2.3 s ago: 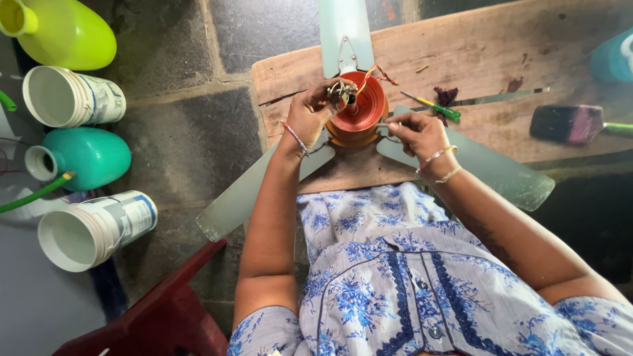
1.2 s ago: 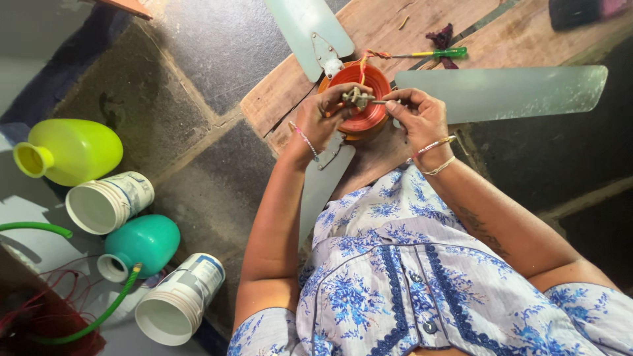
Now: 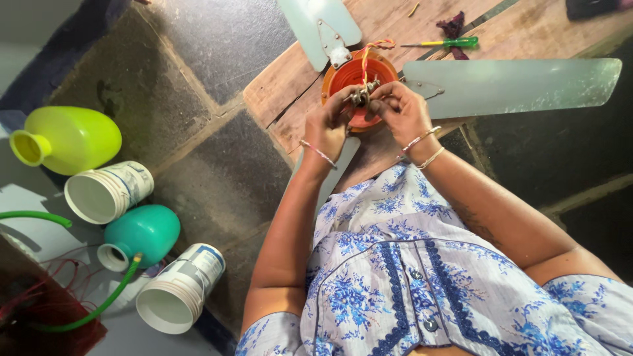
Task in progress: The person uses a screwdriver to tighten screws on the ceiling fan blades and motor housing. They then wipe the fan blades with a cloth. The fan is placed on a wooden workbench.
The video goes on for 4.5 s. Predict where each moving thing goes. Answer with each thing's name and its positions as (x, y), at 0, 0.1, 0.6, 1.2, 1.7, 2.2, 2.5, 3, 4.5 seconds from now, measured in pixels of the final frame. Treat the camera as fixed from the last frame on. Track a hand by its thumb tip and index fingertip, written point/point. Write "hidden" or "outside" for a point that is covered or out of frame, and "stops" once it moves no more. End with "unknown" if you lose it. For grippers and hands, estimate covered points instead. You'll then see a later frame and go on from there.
orange ceiling fan with grey blades: (360, 91) (357, 90) (353, 91) (341, 96) (333, 102) (327, 103) (325, 103) (322, 103) (362, 98)
metal bolt: (372, 95) (367, 96) (371, 98) (362, 101) (361, 112) (360, 110) (362, 109) (359, 106) (382, 112)
left hand: (349, 114)/(357, 87) (348, 110)/(354, 87) (350, 113)/(351, 94) (342, 113)/(340, 93) (335, 123)/(346, 99) (335, 119)/(342, 97) (342, 126)/(346, 100) (357, 121)/(349, 95) (381, 128)/(369, 106)
right hand: (373, 104)/(373, 98) (374, 103)/(373, 98) (373, 104)/(377, 98) (365, 106)/(360, 111) (363, 119)/(361, 122) (363, 119)/(361, 121) (366, 118)/(361, 120) (387, 117)/(382, 102) (381, 99)/(375, 95)

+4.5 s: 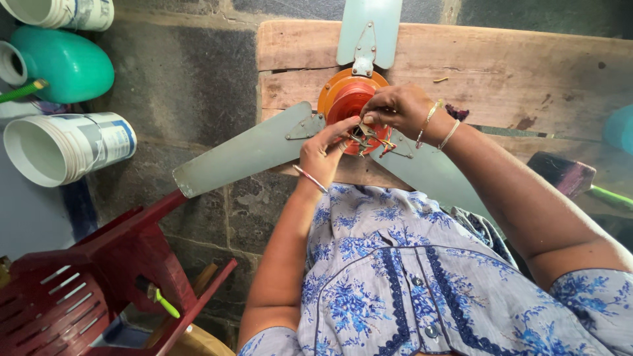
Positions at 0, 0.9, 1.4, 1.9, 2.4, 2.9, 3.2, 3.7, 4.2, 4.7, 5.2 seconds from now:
orange ceiling fan with grey blades: (356, 109) (356, 112) (351, 112) (355, 112) (356, 114) (355, 111) (358, 101) (364, 88) (362, 86) (361, 88) (361, 95)
metal bolt: (361, 132) (362, 131) (358, 126) (362, 127) (366, 128) (369, 126) (372, 119) (378, 118) (377, 116) (376, 120) hidden
left hand: (351, 142)/(356, 118) (355, 143)/(353, 120) (353, 137)/(350, 114) (355, 135)/(355, 117) (358, 136)/(356, 114) (354, 133)/(365, 107) (358, 129)/(369, 106) (361, 131)/(375, 107) stops
right hand: (368, 121)/(367, 114) (354, 112)/(368, 117) (368, 119)/(366, 113) (362, 110)/(369, 116) (378, 120)/(369, 113) (381, 125)/(374, 115) (392, 106)/(389, 97) (387, 109)/(383, 98) (386, 110)/(381, 99) (383, 114)/(381, 109) (377, 108)/(384, 119)

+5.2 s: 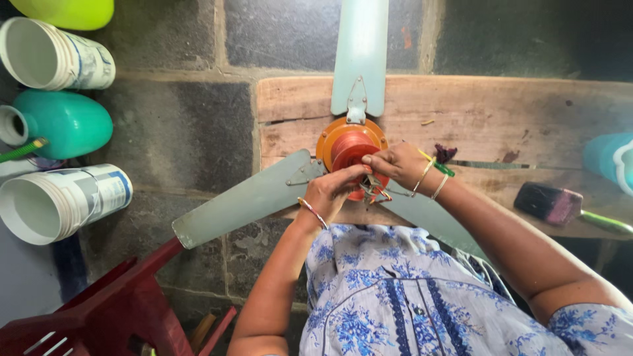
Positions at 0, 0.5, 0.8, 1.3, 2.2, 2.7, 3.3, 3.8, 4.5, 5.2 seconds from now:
orange ceiling fan with grey blades: (353, 151) (353, 158) (348, 153) (349, 154) (359, 152) (363, 157) (345, 149) (335, 135) stops
metal bolt: hidden hidden hidden (368, 174) (369, 173) (370, 175) (361, 169) (352, 160) (354, 164) (355, 167)
left hand: (354, 186)/(366, 167) (353, 188)/(363, 168) (353, 185)/(361, 165) (357, 186)/(362, 164) (364, 181)/(363, 157) (360, 185)/(364, 163) (351, 183)/(356, 157) (341, 176)/(349, 146) stops
right hand: (368, 163)/(375, 170) (376, 170)/(373, 164) (367, 160)/(369, 159) (375, 164)/(371, 160) (371, 157)/(378, 167) (379, 167)/(373, 163) (370, 161)/(363, 150) (363, 158)/(358, 148) (363, 159)/(363, 156) (365, 148)/(362, 164)

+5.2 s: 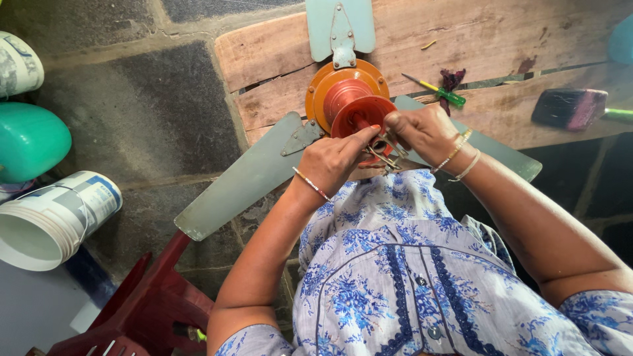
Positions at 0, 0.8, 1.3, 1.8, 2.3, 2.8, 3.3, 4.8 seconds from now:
orange ceiling fan with grey blades: (350, 102) (350, 102) (353, 103) (356, 104) (356, 100) (359, 102) (359, 104) (381, 113)
green and yellow screwdriver: (438, 91) (438, 91) (438, 91) (438, 91) (438, 91) (438, 91) (438, 91) (432, 80)
left hand: (370, 154)/(375, 126) (365, 152)/(374, 123) (369, 153)/(372, 126) (368, 154)/(373, 125) (365, 154)/(373, 128) (367, 150)/(375, 125) (369, 146)/(376, 123) (362, 154)/(358, 130)
right hand: (391, 117)/(387, 133) (402, 121)/(391, 126) (401, 118)/(393, 136) (397, 132)/(392, 129) (390, 131)/(386, 124) (394, 129)/(391, 123) (389, 131)/(387, 124) (453, 109)/(454, 94)

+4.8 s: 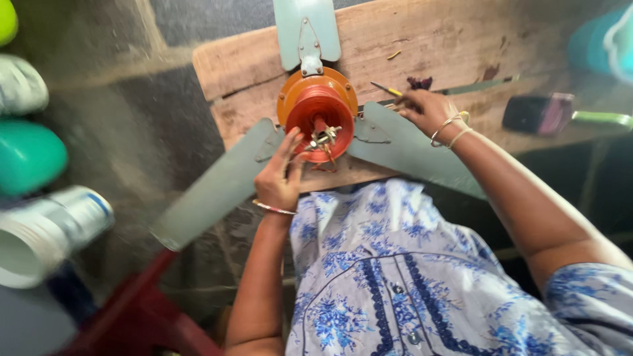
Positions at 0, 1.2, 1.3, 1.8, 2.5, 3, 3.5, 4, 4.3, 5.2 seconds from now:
orange ceiling fan with grey blades: (318, 114) (328, 108) (332, 107) (337, 106) (341, 97) (336, 96) (339, 92) stops
green and yellow screwdriver: (399, 94) (375, 133) (371, 129) (375, 122) (369, 126) (365, 116) hidden hidden hidden (366, 124)
left hand: (304, 154)/(296, 130) (361, 138)/(367, 145) (363, 137)/(370, 148) (364, 135)/(366, 142) (367, 131)/(367, 139) (365, 131)/(368, 138) (365, 130)/(369, 136) (365, 130)/(366, 136) stops
right hand: (403, 115)/(403, 101) (385, 138)/(376, 133) (381, 136)/(370, 132) (380, 128)/(366, 130) (383, 128)/(378, 124) (370, 125)/(362, 120) (371, 124)/(362, 123) (370, 127)/(367, 120) (363, 121)/(368, 119) (372, 132)/(373, 126)

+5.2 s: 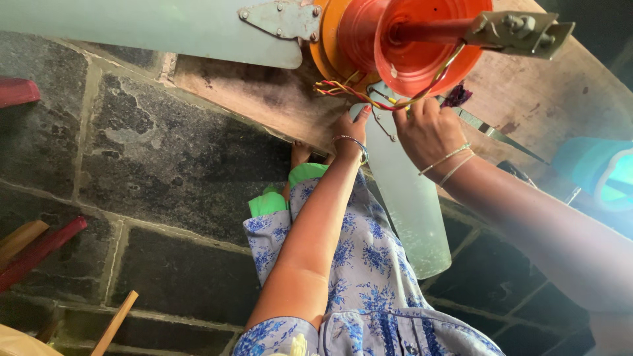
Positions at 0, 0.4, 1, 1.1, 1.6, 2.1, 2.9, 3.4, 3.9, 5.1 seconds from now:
green and yellow screwdriver: (400, 104) (426, 101) (427, 100) (425, 100) hidden hidden hidden (453, 83) (453, 82) hidden
right hand: (409, 119)/(412, 113) (432, 117)/(426, 110) (434, 113)/(434, 106) (434, 113)/(432, 111) (440, 107)/(439, 109) (435, 99)/(426, 92) (447, 87)/(437, 76) (435, 88)/(429, 84) (437, 88)/(432, 84) (436, 100)/(437, 97)

